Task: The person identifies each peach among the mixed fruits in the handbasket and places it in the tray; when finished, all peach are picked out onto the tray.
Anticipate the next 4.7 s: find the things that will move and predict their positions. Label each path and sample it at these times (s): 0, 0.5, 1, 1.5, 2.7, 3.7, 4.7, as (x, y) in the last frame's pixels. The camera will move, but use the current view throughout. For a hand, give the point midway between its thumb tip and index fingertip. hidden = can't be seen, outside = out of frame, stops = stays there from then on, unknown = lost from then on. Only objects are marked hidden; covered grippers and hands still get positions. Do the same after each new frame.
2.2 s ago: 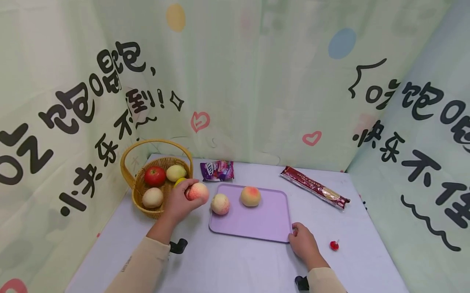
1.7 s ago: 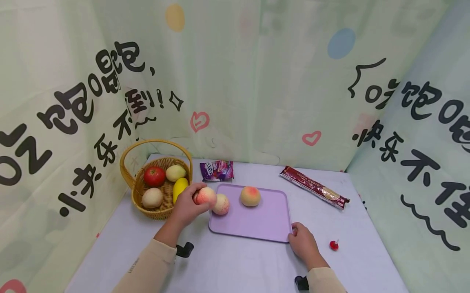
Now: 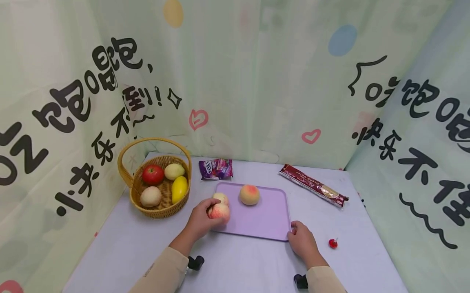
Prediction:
left hand: (229, 208) (233, 211) (231, 213) (224, 206) (186, 182) (171, 186) (171, 191)

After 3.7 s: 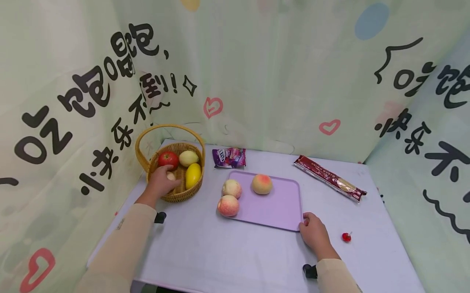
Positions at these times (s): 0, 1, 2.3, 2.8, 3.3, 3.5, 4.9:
pale pink-blushed peach: (168, 177) hidden (171, 173) (171, 171) (172, 170) (173, 170) (187, 170)
left hand: (185, 172) (185, 177) (184, 172) (183, 170) (185, 168) (185, 167) (201, 166)

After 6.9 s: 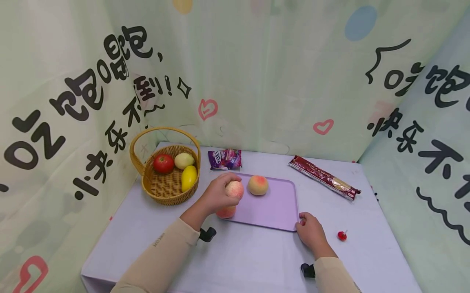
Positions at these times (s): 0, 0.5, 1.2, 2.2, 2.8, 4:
pale pink-blushed peach: (234, 190) (241, 196) (253, 206) (257, 212) (257, 211) (268, 216)
left hand: (247, 189) (254, 195) (264, 203) (268, 208) (269, 208) (263, 197)

